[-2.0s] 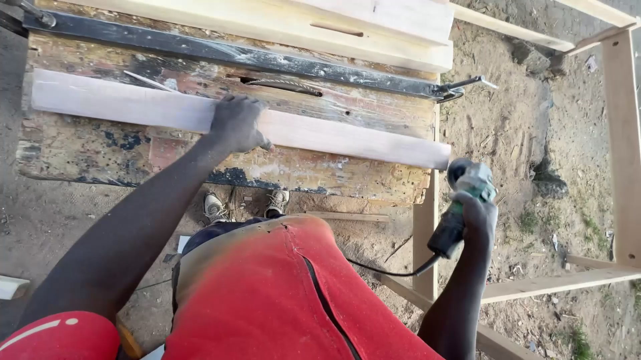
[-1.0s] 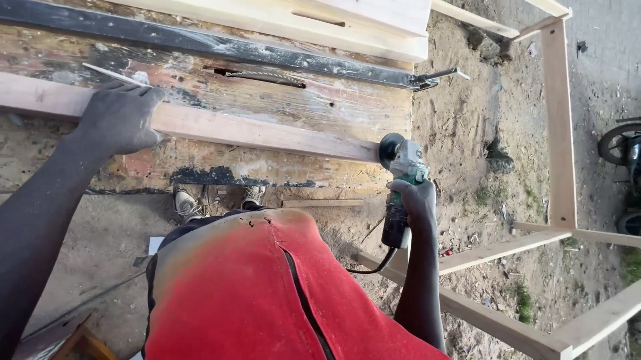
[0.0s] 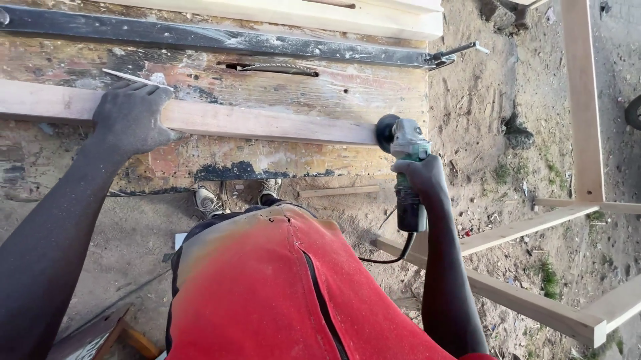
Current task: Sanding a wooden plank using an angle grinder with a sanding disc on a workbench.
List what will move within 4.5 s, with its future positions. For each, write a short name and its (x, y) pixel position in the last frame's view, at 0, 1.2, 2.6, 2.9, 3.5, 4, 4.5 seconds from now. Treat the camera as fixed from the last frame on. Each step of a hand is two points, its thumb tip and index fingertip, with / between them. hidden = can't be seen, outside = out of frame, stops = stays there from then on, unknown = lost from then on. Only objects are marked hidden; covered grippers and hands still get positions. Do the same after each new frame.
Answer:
green and grey angle grinder: (409, 168) (422, 177) (382, 156) (383, 148) (373, 147) (370, 149) (458, 174)
long pale wooden plank: (195, 118) (202, 117) (208, 114) (216, 113) (224, 114) (232, 115) (217, 125)
left hand: (182, 138)/(171, 92) (184, 137)/(171, 95) (187, 134)/(175, 90) (163, 132)/(153, 87) (218, 134)/(209, 100) (182, 131)/(178, 92) (179, 136)/(176, 105)
right hand: (393, 170)/(400, 168) (408, 180)/(413, 173) (370, 163)/(370, 155) (370, 155)/(371, 146) (353, 155)/(362, 148) (360, 156)/(360, 151) (445, 175)/(447, 170)

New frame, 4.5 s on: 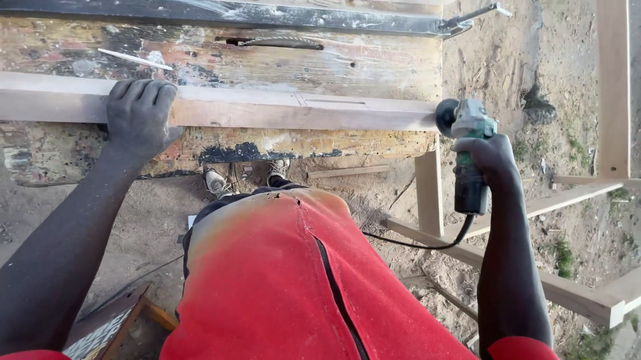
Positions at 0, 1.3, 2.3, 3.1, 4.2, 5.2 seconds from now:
green and grey angle grinder: (471, 150) (434, 133) (496, 152) (464, 133) (412, 148) (306, 136)
long pale wooden plank: (215, 107) (245, 107) (253, 108) (250, 88) (228, 90) (220, 92)
left hand: (177, 120)/(171, 88) (179, 123)/(166, 86) (180, 126)/(168, 86) (193, 109)/(147, 74) (191, 112)/(155, 89) (152, 113)/(134, 69)
right hand: (456, 151)/(459, 146) (420, 138)/(423, 127) (482, 154)/(483, 145) (452, 138)/(458, 132) (397, 153)/(401, 145) (289, 147)/(296, 143)

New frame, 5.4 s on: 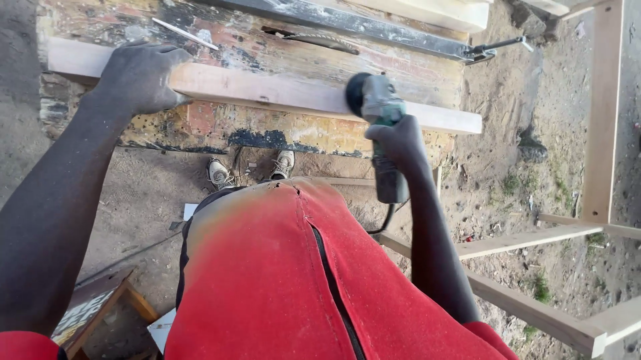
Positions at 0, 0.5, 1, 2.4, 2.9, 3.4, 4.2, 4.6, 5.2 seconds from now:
green and grey angle grinder: (384, 132) (357, 133) (430, 147) (273, 145) (390, 169) (364, 137) (375, 120) (453, 146) (332, 135)
long pale wooden plank: (268, 91) (271, 93) (271, 94) (261, 109) (268, 106) (276, 95) (303, 96) (309, 97) (318, 96)
left hand: (191, 101)/(188, 55) (192, 106)/(190, 54) (140, 101)/(128, 63) (119, 86)/(118, 72) (144, 110)/(122, 68) (151, 105)/(118, 62) (162, 103)/(148, 60) (174, 102)/(147, 60) (143, 98)/(141, 48)
right hand: (369, 136)/(369, 129) (342, 139)/(343, 134) (415, 145)/(423, 136) (260, 159)/(266, 156) (374, 172)/(383, 162) (348, 139)/(354, 126) (360, 126)/(364, 116) (436, 153)/(441, 143) (319, 158)/(323, 144)

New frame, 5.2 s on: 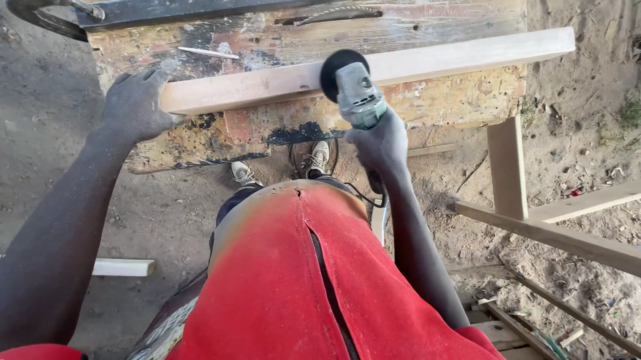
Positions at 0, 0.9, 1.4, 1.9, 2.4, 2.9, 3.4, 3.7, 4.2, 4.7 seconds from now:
green and grey angle grinder: (364, 112) (367, 119) (289, 102) (272, 116) (336, 123) (310, 124) (318, 122) (281, 125) (270, 131) (253, 138)
long pale wooden plank: (346, 73) (293, 77) (293, 73) (295, 75) (284, 81) (277, 84) (271, 84) (277, 83) (275, 84) (273, 87)
left hand: (187, 120)/(176, 76) (139, 121)/(106, 99) (128, 115)/(132, 105) (153, 119)/(140, 106) (153, 117)/(138, 106) (157, 121)/(142, 104) (153, 119)/(136, 109) (158, 118)/(143, 103) (158, 117)/(146, 101) (156, 126)/(138, 110)
right hand: (353, 139)/(356, 124) (349, 129)/(358, 117) (278, 126)/(280, 117) (255, 135)/(260, 128) (319, 131)/(327, 122) (292, 130)/(302, 121) (299, 131)/(313, 122) (266, 138)/(274, 128) (258, 146)/(262, 137) (239, 156)/(247, 149)

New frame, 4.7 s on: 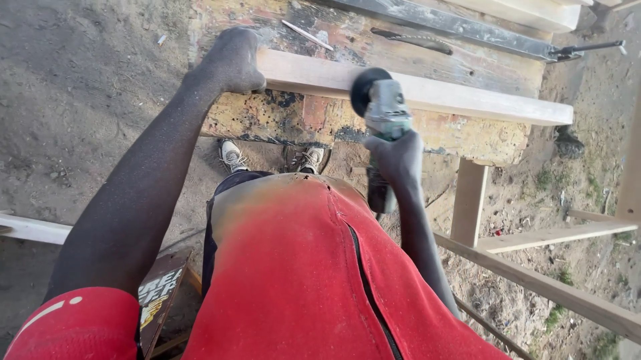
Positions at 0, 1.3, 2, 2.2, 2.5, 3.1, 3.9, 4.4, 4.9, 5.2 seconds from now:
green and grey angle grinder: (386, 133) (440, 110) (429, 120) (384, 103) (439, 121) (403, 119) (422, 116) (428, 119) (407, 117) (419, 132)
long pale wooden plank: (399, 91) (408, 78) (404, 79) (404, 78) (397, 83) (390, 86) (388, 85) (391, 86) (391, 89) (395, 101)
left hand: (260, 92)/(251, 71) (265, 73)/(271, 52) (263, 71)/(267, 53) (264, 71)/(269, 55) (266, 91)/(270, 53) (273, 86)/(265, 57) (270, 89)/(260, 60) (272, 89)/(263, 57) (273, 92)/(266, 57) (265, 104)/(271, 68)
right hand: (368, 146)/(370, 140) (420, 119)/(426, 111) (411, 131)/(418, 123) (366, 121)/(373, 112) (420, 125)/(426, 117) (387, 128)/(391, 119) (400, 118)/(409, 109) (408, 120)/(415, 110) (388, 122)/(397, 112) (399, 135)/(405, 124)

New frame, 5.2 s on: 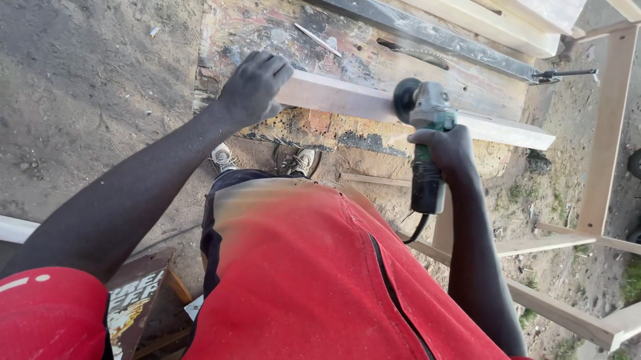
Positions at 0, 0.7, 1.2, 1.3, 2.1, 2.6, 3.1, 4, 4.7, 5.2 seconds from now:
green and grey angle grinder: (429, 140) (388, 148) (402, 143) (373, 133) (418, 126) (389, 115) (357, 110) (415, 125) (345, 129) (289, 119)
long pale wooden plank: (403, 110) (393, 114) (399, 104) (397, 106) (402, 95) (421, 105) stops
left hand: (278, 104)/(288, 70) (276, 92)/(286, 73) (280, 95)/(284, 65) (276, 92)/(285, 63) (293, 90)/(298, 54) (264, 110)/(235, 76) (217, 104)/(179, 70) (221, 109)/(186, 91) (238, 112)/(214, 101) (219, 120)/(194, 98)
right hand: (411, 141)/(416, 131) (370, 154)/(377, 146) (382, 148)/(391, 142) (354, 144)/(358, 136) (403, 131)/(405, 128) (378, 125)/(372, 112) (332, 118)/(345, 112) (398, 130)/(406, 115) (327, 151)/(343, 139) (274, 148)/(298, 136)

